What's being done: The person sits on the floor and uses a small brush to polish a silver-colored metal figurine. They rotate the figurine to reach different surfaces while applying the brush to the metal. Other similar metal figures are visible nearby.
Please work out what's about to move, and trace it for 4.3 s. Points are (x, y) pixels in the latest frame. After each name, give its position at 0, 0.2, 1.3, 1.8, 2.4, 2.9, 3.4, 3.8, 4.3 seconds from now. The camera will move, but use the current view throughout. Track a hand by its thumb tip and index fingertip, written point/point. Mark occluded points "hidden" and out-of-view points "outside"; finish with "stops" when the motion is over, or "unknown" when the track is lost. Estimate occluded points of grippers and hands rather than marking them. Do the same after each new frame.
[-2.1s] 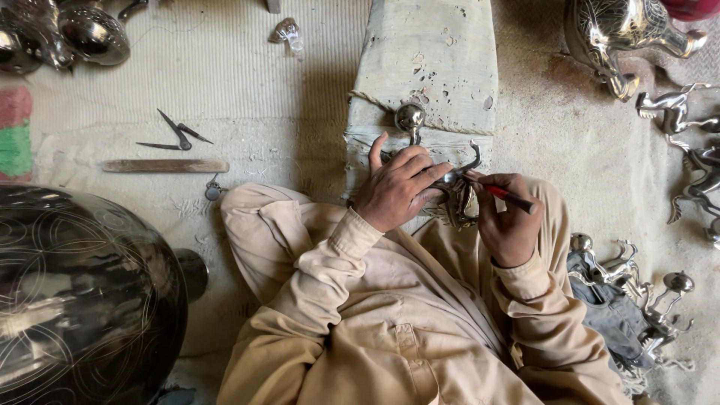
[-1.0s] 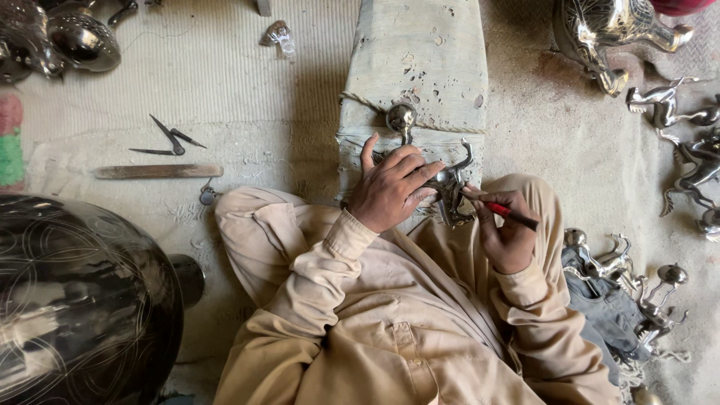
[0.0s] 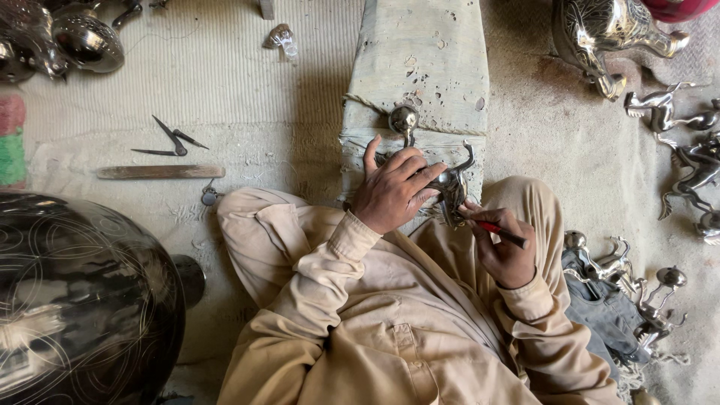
silver horse figurine with ball base: (440, 179) (436, 175) (427, 171) (430, 173) (431, 174) (433, 175) (414, 145) (423, 161) (424, 212)
small red-handled tool: (489, 227) (512, 228) (470, 233) (470, 231) (467, 233) (511, 232) (520, 237) (497, 188) (474, 156)
left hand: (434, 196)/(443, 165) (434, 189)/(440, 159) (438, 204)/(428, 146) (434, 204)/(432, 145) (435, 204)/(434, 149) (407, 187)/(436, 145) (433, 163)/(401, 99) (410, 180)/(391, 141) (431, 260)/(428, 177)
right hand: (471, 221)/(476, 219) (487, 215)/(492, 213) (456, 216)/(462, 220) (455, 221)/(462, 224) (452, 213)/(460, 221) (497, 209)/(502, 217) (506, 209)/(514, 217) (489, 158)/(496, 167) (456, 130)/(466, 135)

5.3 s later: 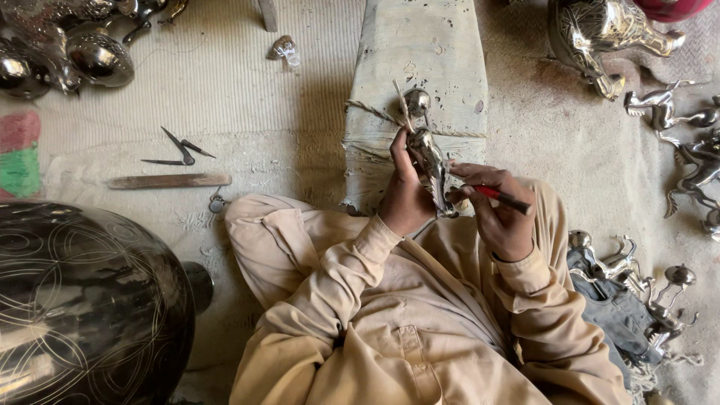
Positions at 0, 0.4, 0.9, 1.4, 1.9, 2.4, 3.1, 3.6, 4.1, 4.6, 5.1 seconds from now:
silver horse figurine with ball base: (428, 158) (436, 162) (437, 164) (435, 166) (432, 166) (430, 168) (424, 168) (427, 173) stops
small red-handled tool: (489, 192) (489, 204) (481, 209) (479, 210) (480, 200) (483, 198) (477, 199) (484, 205) (487, 208) (488, 215) (493, 219)
left hand: (466, 192)/(409, 127) (459, 191)/(420, 138) (455, 192)/(420, 138) (451, 192)/(421, 139) (457, 196)/(421, 143) (452, 194)/(421, 144) (443, 193)/(405, 144) (446, 194)/(409, 149) (445, 199)/(410, 151) (447, 196)/(406, 150) (442, 195)/(405, 147)
right hand: (466, 188)/(468, 184) (463, 192)/(475, 190) (459, 195)/(467, 193) (458, 200)/(470, 196) (463, 194)/(467, 189) (462, 198)/(467, 193) (456, 198)/(463, 191) (461, 205)/(470, 200) (466, 206)/(472, 200) (465, 213)/(471, 209) (467, 218)/(473, 215)

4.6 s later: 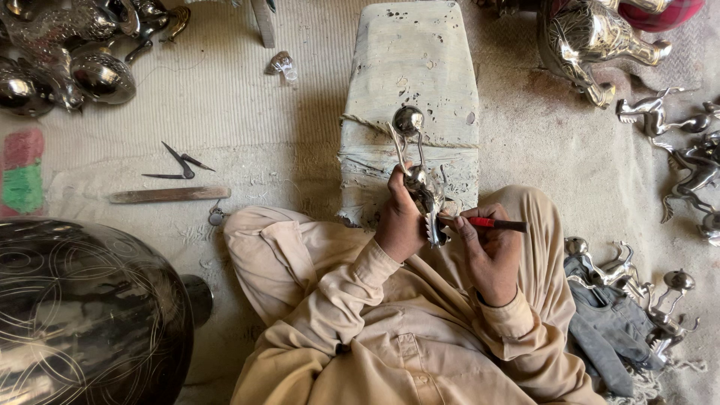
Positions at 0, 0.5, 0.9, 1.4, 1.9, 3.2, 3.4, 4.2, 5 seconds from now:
silver horse figurine with ball base: (420, 185) (420, 184) (418, 169) (414, 167) stops
small red-handled tool: (481, 223) (486, 228) (475, 215) (460, 202) (461, 194) (464, 194) (463, 196) (472, 203) (472, 208)
left hand: (441, 205)/(399, 162) (437, 205)/(399, 159) (441, 205)/(400, 141) (439, 202)/(395, 142) (441, 204)/(399, 141) (442, 204)/(400, 143) (444, 205)/(398, 144) (433, 203)/(387, 139) (437, 209)/(394, 143)
right hand: (459, 222)/(465, 217) (461, 226)/(467, 224) (455, 208)/(458, 205) (441, 194)/(446, 187) (442, 189)/(448, 185) (443, 194)/(448, 189) (443, 196)/(449, 192) (448, 200)/(454, 198) (443, 196)/(454, 202)

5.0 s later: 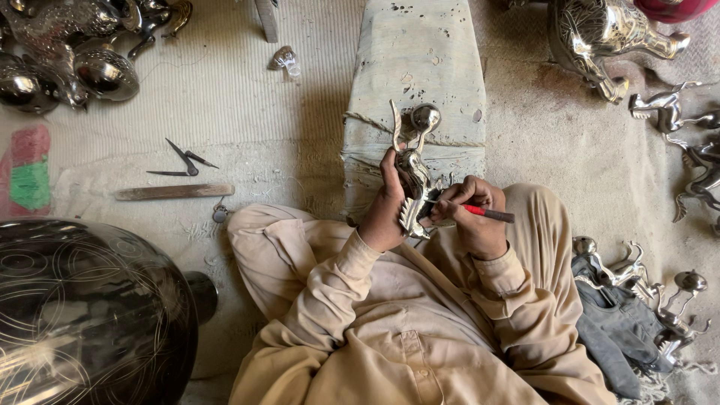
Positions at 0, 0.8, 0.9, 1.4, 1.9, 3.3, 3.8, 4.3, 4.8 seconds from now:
silver horse figurine with ball base: (412, 172) (412, 174) (412, 174) (411, 175) (400, 171) (436, 174) (431, 172) (403, 170) (408, 169)
small red-handled tool: (474, 210) (470, 222) (471, 224) (466, 230) (496, 220) (506, 219) (495, 226) (488, 189) (464, 183)
left hand: (438, 211)/(394, 144) (437, 212)/(391, 145) (435, 210)/(393, 145) (429, 207)/(389, 145) (408, 217)/(387, 135) (457, 223)/(412, 139) (445, 222)/(408, 140) (424, 209)/(392, 138) (421, 204)/(395, 141)
right hand: (444, 198)/(455, 204) (441, 215)/(455, 222) (440, 218)/(458, 224) (436, 222)/(450, 229) (472, 204)/(483, 208) (490, 215)/(496, 207) (476, 223)/(481, 215) (465, 184)/(468, 179) (440, 177)/(445, 173)

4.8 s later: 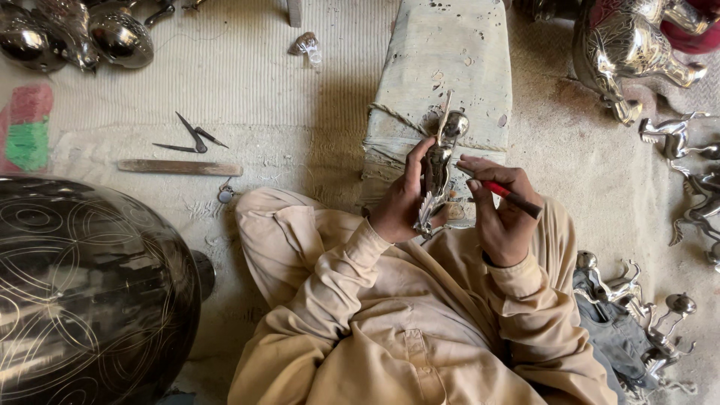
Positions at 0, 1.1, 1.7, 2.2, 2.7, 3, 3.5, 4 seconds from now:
silver horse figurine with ball base: (436, 169) (435, 170) (424, 159) (419, 162) (426, 167) (442, 166) (448, 169) (464, 175)
small red-handled tool: (497, 189) (485, 171) (522, 178) (512, 178) (512, 175) (511, 175) stops
left hand: (444, 206)/(428, 139) (449, 205)/(429, 138) (433, 207)/(416, 130) (425, 209)/(412, 127) (437, 214)/(411, 128) (448, 219)/(427, 135) (456, 224)/(434, 140) (474, 228)/(451, 139)
right hand: (473, 180)/(480, 176) (463, 165)/(470, 160) (501, 166)/(509, 166) (495, 169)/(500, 167) (495, 165)/(497, 165) (494, 166)/(496, 165) (493, 167)/(494, 165) (488, 167)/(493, 168)

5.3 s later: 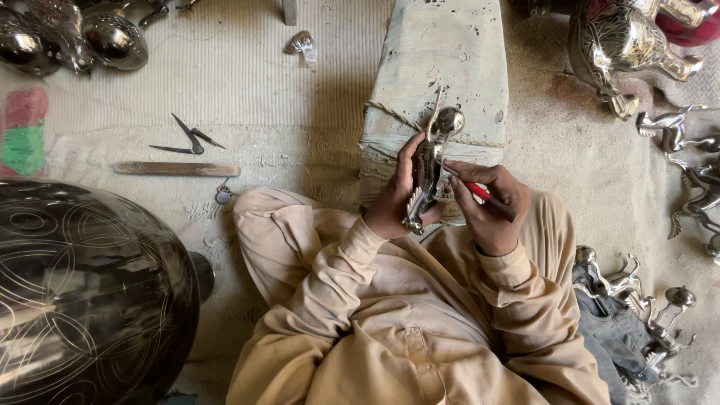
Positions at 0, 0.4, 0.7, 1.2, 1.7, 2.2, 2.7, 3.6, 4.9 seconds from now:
small red-handled tool: (478, 191) (476, 179) (479, 168) (482, 165) (484, 166) (482, 171) (481, 166) (477, 180) (473, 171)
right hand: (454, 178)/(465, 178) (453, 169)/(461, 165) (457, 160)/(464, 161) (456, 160)/(467, 162) (459, 160)/(467, 161) (458, 164)/(463, 163) (456, 159)/(463, 160) (451, 176)/(453, 171) (450, 166)/(454, 162)

